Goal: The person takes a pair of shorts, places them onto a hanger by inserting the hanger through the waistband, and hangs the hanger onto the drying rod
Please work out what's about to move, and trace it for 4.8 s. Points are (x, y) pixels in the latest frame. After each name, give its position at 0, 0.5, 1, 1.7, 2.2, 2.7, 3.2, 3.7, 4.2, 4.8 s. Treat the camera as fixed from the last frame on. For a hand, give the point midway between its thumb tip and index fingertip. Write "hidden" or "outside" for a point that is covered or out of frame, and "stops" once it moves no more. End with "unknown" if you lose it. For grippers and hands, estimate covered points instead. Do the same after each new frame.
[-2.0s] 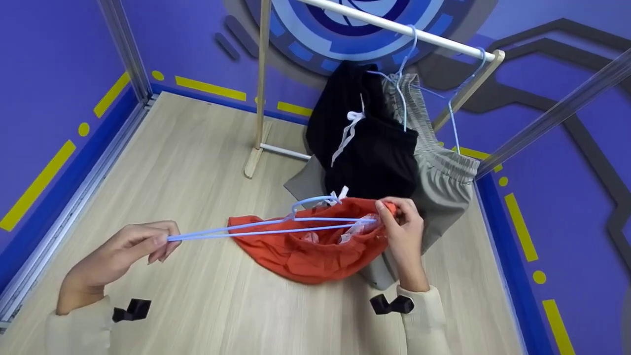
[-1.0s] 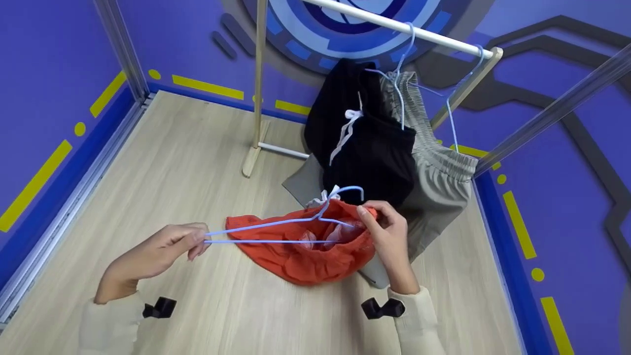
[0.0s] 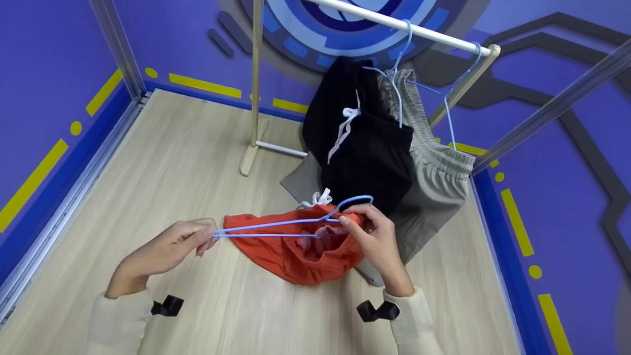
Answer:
light blue wire hanger: (325, 219) (323, 218) (324, 217) (325, 219) (327, 220) (334, 216) (335, 217) (335, 219) (338, 221) (353, 221)
left hand: (210, 247) (210, 247) (211, 248) (212, 248) (221, 239) (230, 240) (257, 244) (280, 239) (289, 245) (279, 241)
right hand: (347, 220) (344, 221) (341, 224) (338, 227) (341, 228) (347, 225) (347, 227) (346, 228) (345, 229) (359, 228)

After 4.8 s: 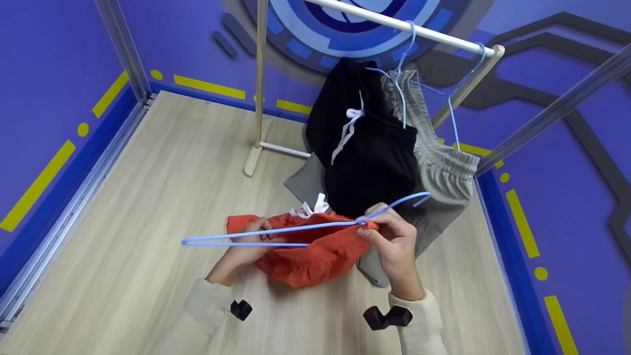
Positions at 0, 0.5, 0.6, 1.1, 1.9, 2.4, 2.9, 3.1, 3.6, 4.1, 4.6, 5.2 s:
light blue wire hanger: (357, 222) (364, 218) (366, 217) (378, 209) (376, 207) (371, 211) (365, 217) (364, 220) (358, 225) (352, 231) (348, 234) (337, 232)
left hand: (282, 241) (281, 242) (280, 239) (268, 225) (251, 223) (238, 221) (232, 222) (232, 222) (234, 222) (241, 215) (246, 213) (265, 215)
right hand: (362, 229) (371, 227) (372, 226) (385, 220) (385, 220) (382, 223) (378, 229) (376, 231) (372, 234) (365, 241) (358, 244) (353, 245)

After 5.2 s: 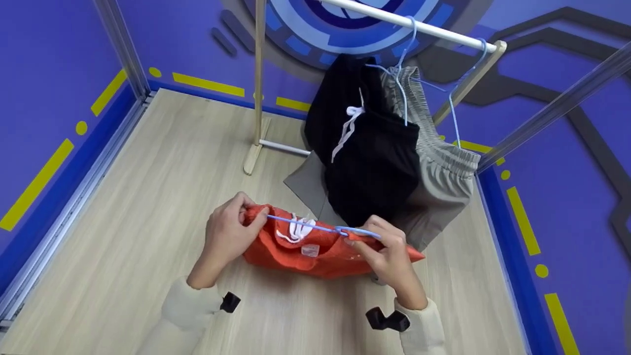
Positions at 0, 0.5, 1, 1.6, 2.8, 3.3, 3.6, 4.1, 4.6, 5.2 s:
light blue wire hanger: (337, 231) (343, 223) (355, 214) (355, 215) (350, 223) (342, 212) (336, 205) (330, 198) (334, 199) (337, 202)
left hand: (265, 214) (283, 219) (287, 228) (277, 225) (274, 241) (269, 232) (261, 226) (250, 224) (255, 224) (253, 233)
right hand: (353, 243) (358, 235) (370, 226) (371, 226) (371, 233) (383, 231) (388, 231) (397, 227) (404, 226) (402, 227)

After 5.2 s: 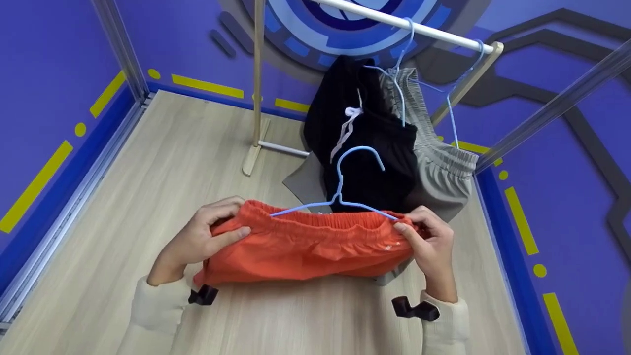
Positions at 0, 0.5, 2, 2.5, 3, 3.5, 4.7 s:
orange shorts: (310, 248) (307, 251) (291, 203) (289, 193) (282, 186) (250, 174) (259, 147)
light blue wire hanger: (336, 202) (330, 197) (268, 129) (255, 115) (247, 105) (237, 99) (258, 68)
black shorts with white drawstring: (361, 139) (361, 139) (361, 139) (361, 139) (361, 139) (361, 139) (360, 154)
left hand: (252, 234) (247, 234) (207, 207) (202, 203) (198, 197) (192, 195) (222, 159)
right hand: (401, 227) (397, 224) (375, 230) (389, 217) (405, 212) (418, 204) (385, 203)

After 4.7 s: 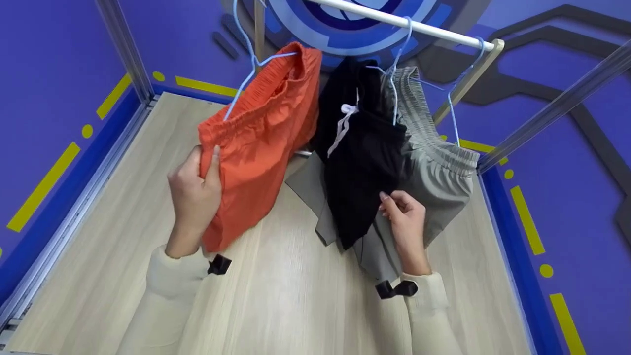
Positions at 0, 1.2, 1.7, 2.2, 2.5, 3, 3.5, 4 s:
orange shorts: (258, 146) (270, 129) (270, 123) (266, 115) (267, 121) stops
light blue wire hanger: (256, 68) (278, 51) (274, 44) (272, 35) (278, 48) stops
black shorts with white drawstring: (360, 153) (359, 151) (356, 149) (350, 146) (346, 144) (340, 142) (335, 145) (334, 147)
light blue wire hanger: (391, 74) (390, 74) (388, 74) (385, 73) (383, 72) (376, 71) (371, 70) (369, 70)
left hand: (222, 158) (245, 130) (242, 120) (241, 114) (245, 116) (249, 121) (254, 125) (255, 131)
right hand: (386, 202) (396, 170) (387, 167) unknown

